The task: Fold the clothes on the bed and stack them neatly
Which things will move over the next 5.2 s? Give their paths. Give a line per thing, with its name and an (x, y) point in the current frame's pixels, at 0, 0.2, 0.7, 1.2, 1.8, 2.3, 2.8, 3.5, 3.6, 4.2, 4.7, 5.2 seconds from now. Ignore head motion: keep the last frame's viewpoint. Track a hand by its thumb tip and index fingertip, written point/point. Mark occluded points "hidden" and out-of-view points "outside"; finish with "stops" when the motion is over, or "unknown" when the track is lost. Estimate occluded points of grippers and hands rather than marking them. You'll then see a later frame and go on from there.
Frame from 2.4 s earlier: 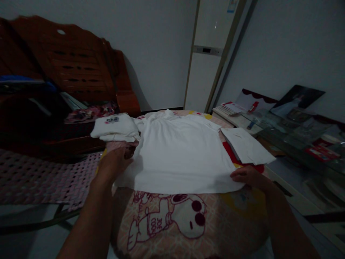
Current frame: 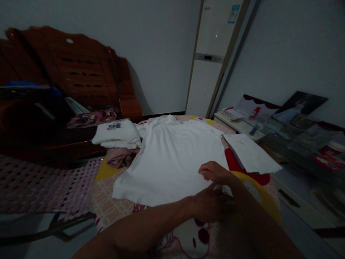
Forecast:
white T-shirt: (178, 157) (177, 157) (180, 158) (181, 156) (180, 159) (180, 159) (194, 156) (195, 156) (195, 156) (197, 158) stops
left hand: (228, 218)/(236, 211) (229, 221)/(238, 208) (226, 217)/(234, 206) (215, 206)/(215, 210) (137, 159)/(132, 162) (142, 159)/(139, 161) (173, 152)/(172, 154) (157, 124)/(159, 121) (162, 122)/(164, 119) (173, 133)/(178, 133) (167, 137)/(165, 138) unknown
right hand: (202, 173)/(200, 177) (217, 176)/(219, 181) (211, 163)/(212, 169) (190, 166)/(190, 162) (190, 164)/(190, 162) (190, 165)/(190, 163) (186, 163)/(184, 161) (180, 172)/(174, 160) (181, 172)/(175, 159) (182, 179)/(176, 167) (181, 182)/(177, 168) (183, 190)/(174, 179)

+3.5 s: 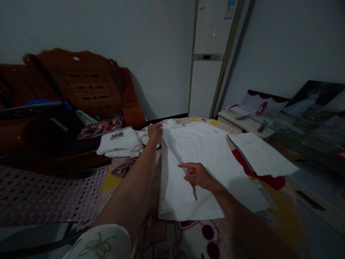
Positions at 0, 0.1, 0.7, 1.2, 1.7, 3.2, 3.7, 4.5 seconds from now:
left hand: (160, 129)/(161, 126) (164, 127)/(166, 123) (176, 136)/(181, 136) (170, 141)/(168, 143) unknown
right hand: (184, 179)/(178, 166) (185, 179)/(178, 164) (187, 185)/(181, 172) (186, 190)/(181, 173) (189, 198)/(179, 186) (183, 197)/(175, 191) (183, 199)/(175, 190) (186, 174)/(185, 170)

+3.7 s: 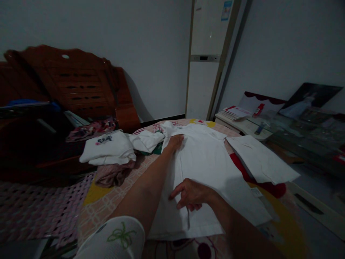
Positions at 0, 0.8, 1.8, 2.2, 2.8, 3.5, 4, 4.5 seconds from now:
white T-shirt: (201, 171) (200, 170) (200, 170) (200, 170) (200, 170) (199, 173) (199, 173) (191, 172)
left hand: (181, 138)/(183, 137) (172, 150)/(172, 145) (179, 156)/(180, 147) (181, 155)/(182, 147) (183, 149)/(182, 141) (190, 156)/(190, 148) (190, 157)/(190, 149) (193, 156)/(195, 151)
right hand: (177, 212)/(168, 201) (181, 182)/(180, 177) (172, 197)/(171, 179) (159, 229)/(156, 196) (158, 226)/(153, 198) (230, 166)/(231, 164) (237, 176)/(239, 175) (206, 183)/(200, 168)

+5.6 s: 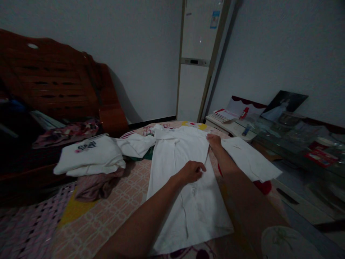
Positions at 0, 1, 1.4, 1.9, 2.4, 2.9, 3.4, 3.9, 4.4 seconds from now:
left hand: (200, 174)/(205, 173) (193, 184)/(196, 184) (193, 185)/(196, 184) (196, 182)/(195, 181) (193, 164)/(190, 166) (193, 164)/(191, 167) (169, 146)/(170, 144) (166, 149)/(165, 147) (188, 146)/(187, 141)
right hand: (205, 138)/(203, 135) (198, 165)/(195, 163) (188, 154)/(186, 147) (199, 150)/(196, 147) (200, 160)/(198, 160) (201, 205)/(197, 205) (188, 204)/(191, 203) (185, 181)/(184, 167) (182, 184)/(181, 169)

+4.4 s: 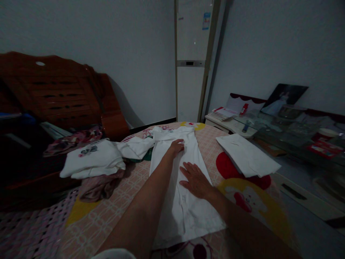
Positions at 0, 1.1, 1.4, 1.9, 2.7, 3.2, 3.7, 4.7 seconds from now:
white T-shirt: (181, 178) (179, 176) (178, 175) (178, 175) (178, 175) (175, 174) stops
left hand: (186, 145)/(185, 141) (194, 149)/(197, 145) (193, 151)/(195, 145) (175, 168)/(177, 158) (173, 171)/(175, 167) (187, 238)/(178, 220) (179, 228)/(179, 230) (180, 229)/(179, 224)
right hand: (180, 182)/(180, 168) (179, 183)/(179, 170) (179, 183)/(179, 169) (182, 182)/(180, 169) (202, 240)/(196, 217) (204, 218)/(197, 218) (210, 216)/(201, 215) (208, 218)/(204, 218)

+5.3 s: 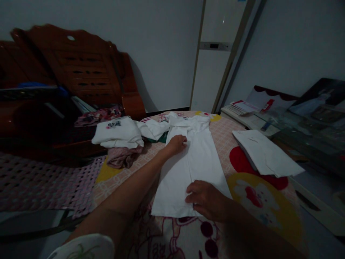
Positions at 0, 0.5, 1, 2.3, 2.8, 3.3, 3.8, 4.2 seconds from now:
left hand: (184, 146)/(186, 143) (185, 134)/(185, 132) (183, 135)/(182, 134) (177, 191)/(172, 188) (191, 154)/(194, 154) (197, 138)/(199, 134) (193, 142)/(197, 136) (193, 140)/(197, 136)
right hand: (194, 208)/(189, 208) (187, 206)/(188, 209) (187, 209)/(186, 211) (187, 212)/(187, 212) (201, 211)/(204, 200) (208, 203)/(199, 200) (213, 208)/(209, 205) (229, 194)/(237, 196)

